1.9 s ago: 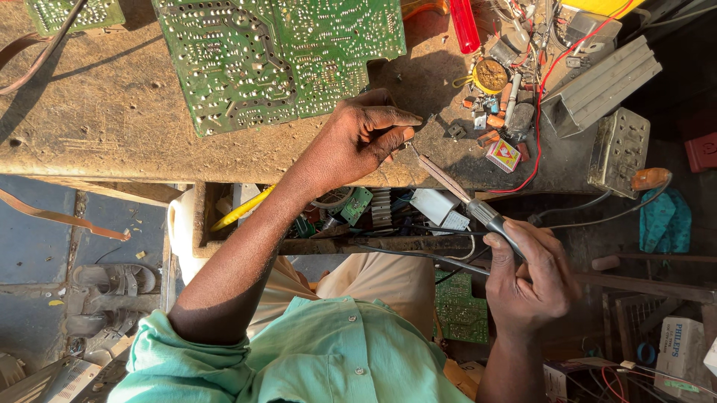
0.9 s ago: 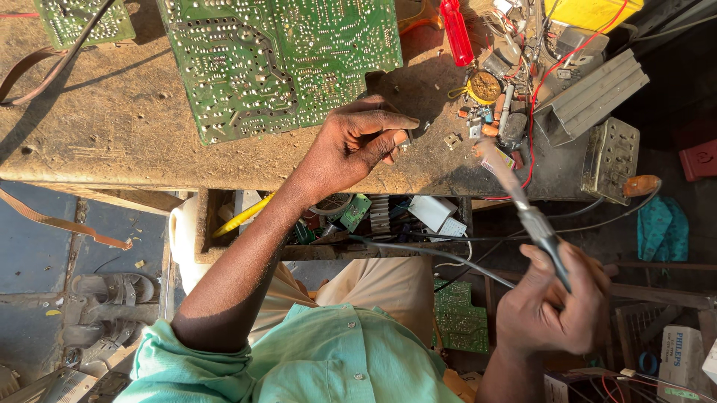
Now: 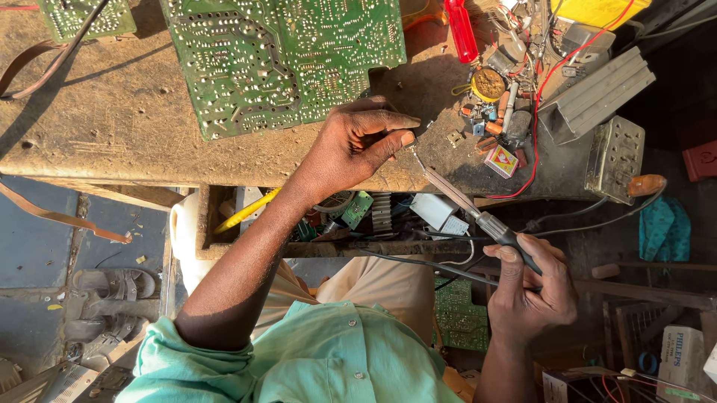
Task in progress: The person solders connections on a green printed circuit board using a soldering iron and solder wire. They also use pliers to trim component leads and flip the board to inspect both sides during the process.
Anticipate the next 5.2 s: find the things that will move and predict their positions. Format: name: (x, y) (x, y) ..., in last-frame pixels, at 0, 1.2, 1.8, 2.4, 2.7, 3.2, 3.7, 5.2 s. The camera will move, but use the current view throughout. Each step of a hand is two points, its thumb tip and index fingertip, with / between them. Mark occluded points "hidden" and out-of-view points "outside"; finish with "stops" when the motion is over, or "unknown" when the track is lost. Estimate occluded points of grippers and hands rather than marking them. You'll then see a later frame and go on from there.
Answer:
soldering iron: (488, 224) (479, 226) (508, 217) (491, 223) (487, 224) (481, 223) stops
left hand: (410, 140)/(417, 126) (409, 139)/(417, 126) (409, 143)/(413, 138) (406, 148)/(421, 130) (404, 149)/(422, 133) (403, 150)/(421, 136) (403, 150)/(424, 135) (408, 154)/(432, 143)
right hand: (511, 245)/(524, 235) (494, 246)/(511, 238) (524, 244)/(540, 235) (510, 244)/(524, 236) (504, 243)/(518, 235) (494, 244)/(511, 239) (493, 246)/(513, 239) (503, 240)/(519, 231)

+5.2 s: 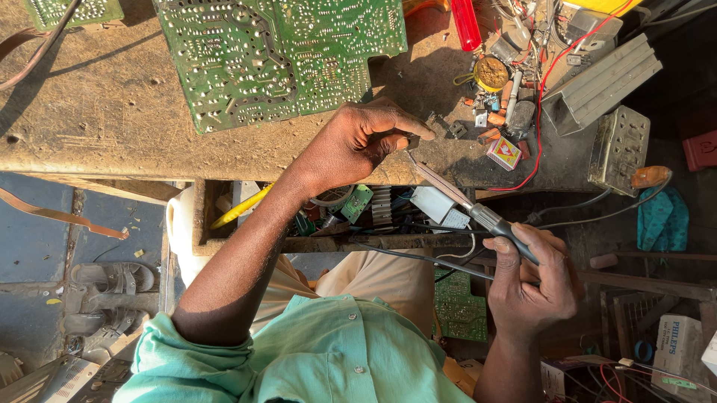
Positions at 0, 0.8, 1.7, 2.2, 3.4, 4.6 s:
soldering iron: (483, 215) (480, 213) (486, 216) (513, 202) (491, 223) (502, 234)
small metal component with pins: (411, 141) (410, 141) (411, 133) (408, 116) (409, 140) (414, 139)
left hand: (408, 147)/(432, 135) (406, 148)/(429, 136) (405, 138)/(427, 125) (409, 122)/(424, 106) (410, 134)/(407, 129) (415, 133)/(413, 129)
right hand: (504, 234)/(521, 225) (492, 233)/(515, 225) (504, 234)/(522, 228) (522, 230)/(536, 219) (511, 243)/(525, 234) (522, 250)/(538, 247)

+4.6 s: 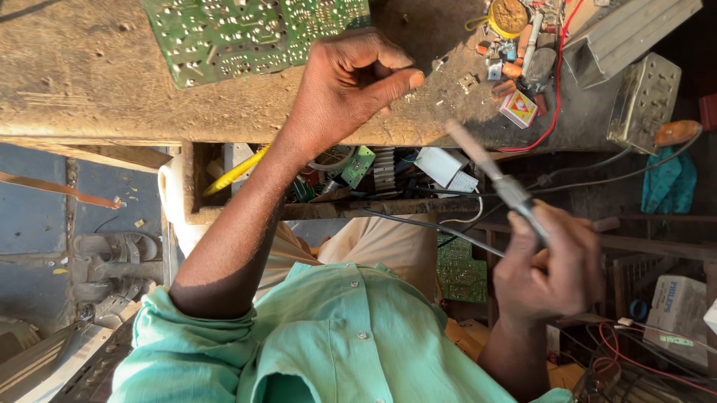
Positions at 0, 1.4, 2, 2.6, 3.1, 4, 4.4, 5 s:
soldering iron: (510, 191) (609, 111) (584, 111) stops
small metal component with pins: (412, 87) (406, 61) (408, 67) (403, 58) (403, 67) (415, 93) (415, 101) (417, 103)
blue-handled pliers: hidden hidden (360, 196) (375, 195) (390, 194) (426, 165) (422, 163) (421, 161)
left hand: (414, 80)/(412, 76) (399, 46)/(395, 52) (402, 59)/(401, 54) (401, 81)/(415, 37) (401, 83)/(415, 51) (405, 96)/(429, 79) (406, 100)/(431, 92) (407, 104)/(430, 94)
right hand: (529, 209)/(547, 205) (615, 131)/(633, 124) (381, 206)/(380, 192) (350, 204)/(352, 177) (404, 197)/(398, 181) (427, 180)/(405, 136) (429, 178)/(401, 129) (424, 177)/(397, 161)

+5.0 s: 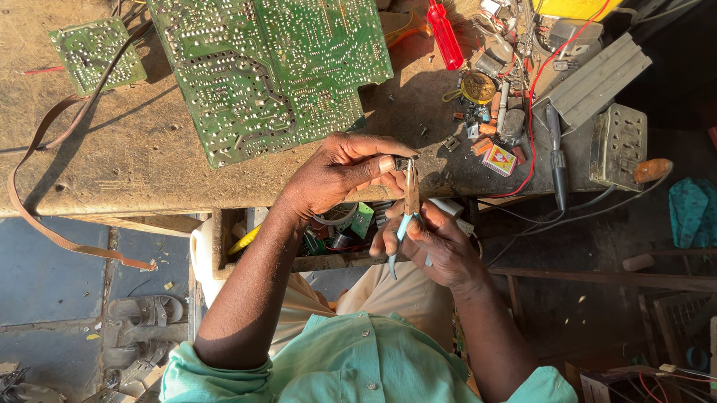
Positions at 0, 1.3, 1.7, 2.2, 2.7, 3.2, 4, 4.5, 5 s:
blue-handled pliers: (410, 210) (422, 218) (431, 219) (419, 222) (413, 216) (411, 216) (426, 229) (418, 222) (417, 222)
right hand: (413, 224)/(391, 211) (425, 228)/(402, 215) (431, 227)/(410, 215) (421, 231)/(400, 219) (415, 225)/(394, 216) (412, 228)/(393, 217) (425, 239)/(404, 223) (419, 230)/(395, 216) (419, 230)/(394, 217)

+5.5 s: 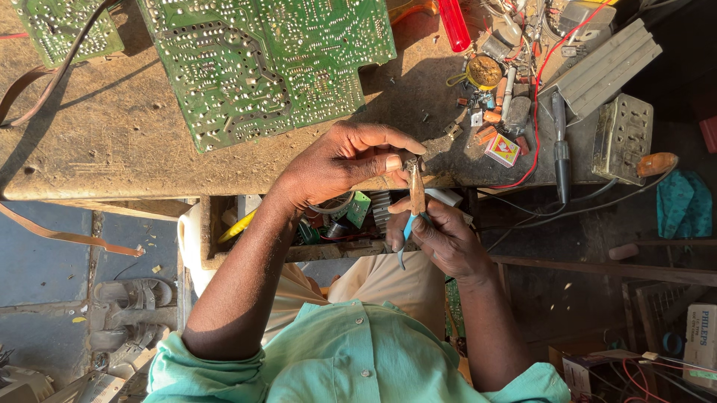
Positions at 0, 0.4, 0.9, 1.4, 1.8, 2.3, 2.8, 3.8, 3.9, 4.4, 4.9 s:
blue-handled pliers: (417, 210) (416, 210) (416, 209) (417, 209) (416, 208) (416, 207) (417, 204) (380, 217) (379, 212) (377, 224) (377, 224)
right hand: (419, 221)/(395, 212) (415, 220)/(394, 227) (417, 220)/(397, 226) (416, 220)/(399, 229) (412, 218)/(398, 227) (411, 216)/(398, 227) (409, 214)/(395, 217) (383, 231)/(391, 206) (379, 228)/(388, 202) (416, 179)/(425, 165) (413, 176)/(421, 165)

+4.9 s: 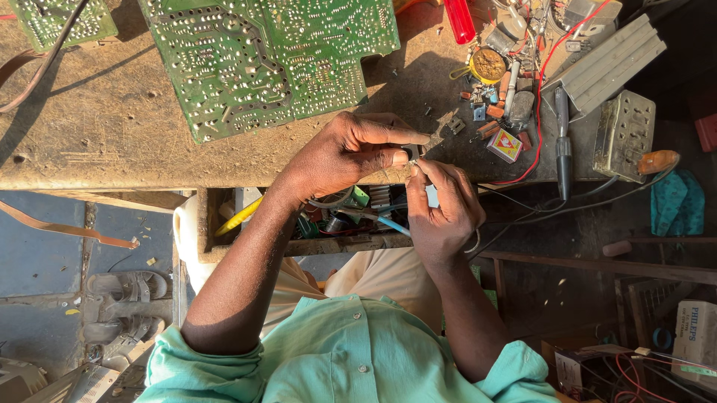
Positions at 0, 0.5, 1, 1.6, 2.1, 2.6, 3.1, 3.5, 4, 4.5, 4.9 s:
small metal component with pins: (411, 154) (412, 157) (411, 156) (411, 157) (413, 156) (419, 154) (406, 153) (406, 147) (389, 140) hidden hidden
left hand: (406, 162)/(426, 141) (406, 163)/(428, 147) (405, 164)/(426, 145) (403, 164)/(425, 144) (400, 165)/(421, 144) (404, 163)/(420, 142) (400, 179)/(412, 139) (405, 166)/(414, 138) (391, 153)/(402, 133) (339, 154)/(330, 132) (131, 90)/(133, 74)
right hand: (416, 170)/(424, 158) (420, 172)/(425, 159) (419, 174)/(426, 160) (423, 174)/(422, 159) (416, 173)/(425, 158) (421, 173)/(428, 159) (477, 204)/(488, 192) (537, 162)/(563, 147) (529, 97)/(557, 64) (401, 83)/(422, 47) (362, 105)/(385, 46)

